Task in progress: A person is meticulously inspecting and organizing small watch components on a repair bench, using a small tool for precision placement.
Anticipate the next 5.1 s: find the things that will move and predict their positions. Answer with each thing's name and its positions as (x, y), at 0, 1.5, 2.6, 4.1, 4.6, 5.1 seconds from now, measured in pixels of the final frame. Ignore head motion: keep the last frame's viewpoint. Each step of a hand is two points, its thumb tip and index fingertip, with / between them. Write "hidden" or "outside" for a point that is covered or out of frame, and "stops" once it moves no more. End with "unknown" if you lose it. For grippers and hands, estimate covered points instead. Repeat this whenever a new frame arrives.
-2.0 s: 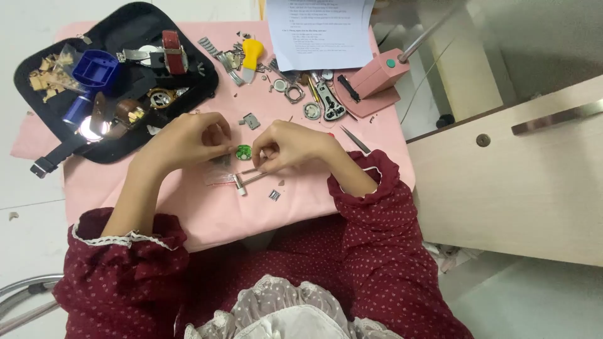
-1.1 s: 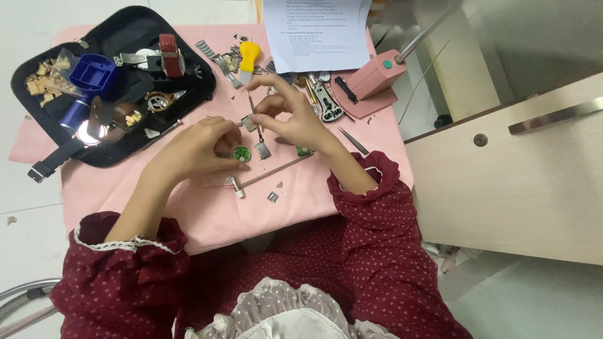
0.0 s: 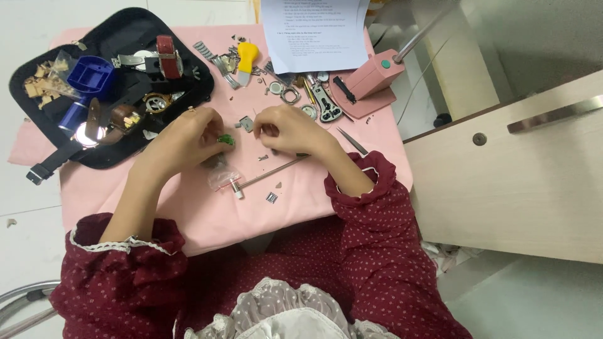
round green watch circuit board: (226, 141) (247, 158) stops
small precision screwdriver: (257, 121) (252, 111) (257, 142) (257, 144) (257, 147) (249, 141)
left hand: (227, 152)/(220, 132) (232, 162)/(235, 145) (229, 161)/(229, 144) (227, 162)/(228, 149) (230, 161)/(230, 149) (228, 161)/(230, 144)
right hand: (263, 139)/(259, 137) (266, 119)/(244, 105) (237, 140)/(251, 152) (234, 146)/(250, 154) (235, 149)/(245, 155) (223, 140)/(240, 151)

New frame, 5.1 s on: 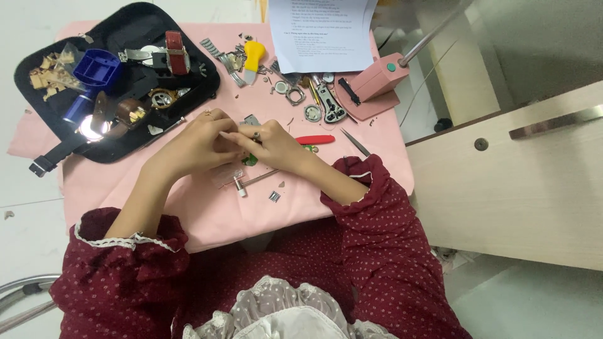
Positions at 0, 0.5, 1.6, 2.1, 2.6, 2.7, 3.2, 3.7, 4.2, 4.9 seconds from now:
small precision screwdriver: (255, 138) (267, 158) (267, 155) (268, 156) (268, 155) (268, 156) (268, 149) (268, 137) stops
right hand: (229, 136)/(245, 149) (251, 160)/(250, 158) (253, 154)/(259, 161) (252, 156)/(259, 160) (251, 156)/(259, 161) (251, 157)/(259, 160) (251, 151)/(257, 158) (252, 139)/(254, 149) (255, 142)/(254, 151) (256, 141)/(254, 151)

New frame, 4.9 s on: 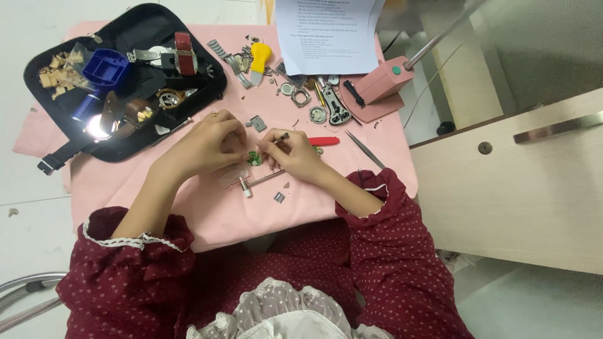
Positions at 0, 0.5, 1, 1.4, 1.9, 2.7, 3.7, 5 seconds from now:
small precision screwdriver: (275, 141) (275, 143) (272, 144) (267, 145) (261, 142) (251, 137) (257, 137) (257, 137)
small watchmaker's hammer: (269, 177) (269, 177) (269, 177) (269, 177) (269, 177) (271, 176) (286, 94) (284, 120)
left hand: (241, 161)/(241, 147) (241, 160)/(241, 146) (240, 160)/(241, 145) (239, 161)/(240, 147) (262, 139)/(268, 122) (259, 146)/(261, 138) (260, 146)/(260, 141) (262, 148)/(258, 143)
right hand: (262, 142)/(259, 152) (261, 144)/(259, 154) (255, 146)/(255, 154) (250, 147)/(251, 152) (251, 151)/(257, 153) (291, 171)/(295, 155) (313, 75)/(326, 97) (305, 90)/(314, 115)

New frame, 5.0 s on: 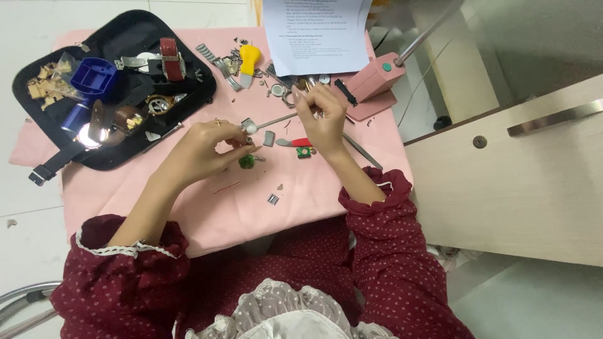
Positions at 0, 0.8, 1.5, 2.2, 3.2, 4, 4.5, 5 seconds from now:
small watchmaker's hammer: (273, 121) (277, 126) (286, 128) (283, 132) (276, 123) (292, 167) (288, 167) (287, 168)
right hand: (294, 90)/(304, 116) (293, 92)/(303, 115) (296, 93)/(306, 117) (287, 100)/(301, 118) (291, 93)/(302, 115) (273, 114)/(286, 126) stops

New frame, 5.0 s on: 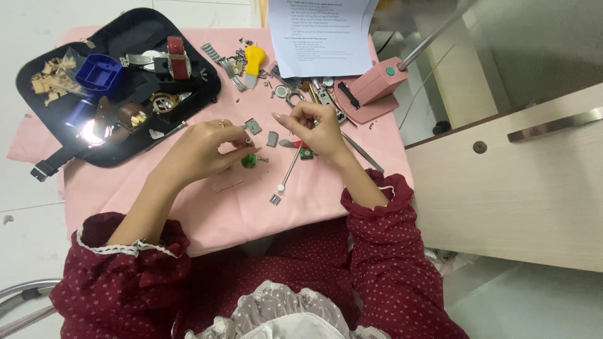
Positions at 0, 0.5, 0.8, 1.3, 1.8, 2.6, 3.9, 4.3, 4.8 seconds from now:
small precision screwdriver: (248, 142) (250, 145) (253, 146) (266, 148) (264, 144) (264, 145) (266, 145) (267, 148) (270, 153)
small watchmaker's hammer: (290, 169) (289, 168) (287, 173) (270, 190) (268, 190) (268, 190) (270, 187) (273, 189) (278, 192)
small clear zip bag: (225, 179) (225, 179) (225, 179) (225, 179) (225, 179) (225, 179) (225, 179) (210, 189) (210, 187)
left hand: (249, 153)/(248, 146) (251, 155)/(248, 148) (255, 157)/(253, 151) (247, 164)/(253, 154) (238, 163)/(242, 155) (238, 163)/(243, 155) (244, 173)/(245, 144) (245, 171)/(246, 161) (248, 170)/(250, 162)
right hand: (276, 117)/(289, 127) (277, 117)/(290, 127) (271, 126)/(284, 130) (252, 150)/(266, 151) (253, 141)/(268, 147) (254, 140)/(268, 148) (261, 136)/(271, 144) (261, 142)/(271, 147) (265, 145)/(275, 152)

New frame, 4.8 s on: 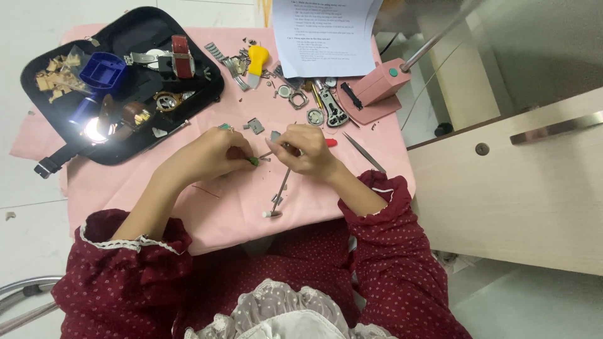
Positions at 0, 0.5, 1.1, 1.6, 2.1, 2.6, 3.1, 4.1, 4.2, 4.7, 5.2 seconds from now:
small clear zip bag: (211, 187) (211, 187) (211, 187) (211, 187) (211, 187) (211, 187) (211, 187) (211, 187) (211, 187) (208, 182) (205, 176)
left hand: (250, 169)/(252, 161) (250, 170)/(253, 162) (244, 169)/(249, 163) (241, 164)/(245, 155) (253, 164)/(251, 156) (250, 158)/(257, 151) (248, 158)/(257, 154) (254, 162)/(262, 155) (254, 159)/(263, 147) (244, 191)/(246, 162) (258, 186)/(250, 156)
right hand: (268, 144)/(278, 151) (262, 149)/(275, 154) (261, 147)/(272, 152) (262, 142)/(274, 146) (260, 141)/(270, 146) (267, 142)/(277, 147) (265, 142)/(275, 146) (266, 142)/(274, 147) (265, 143)/(275, 147) (258, 153)/(268, 152) (268, 141)/(272, 141)

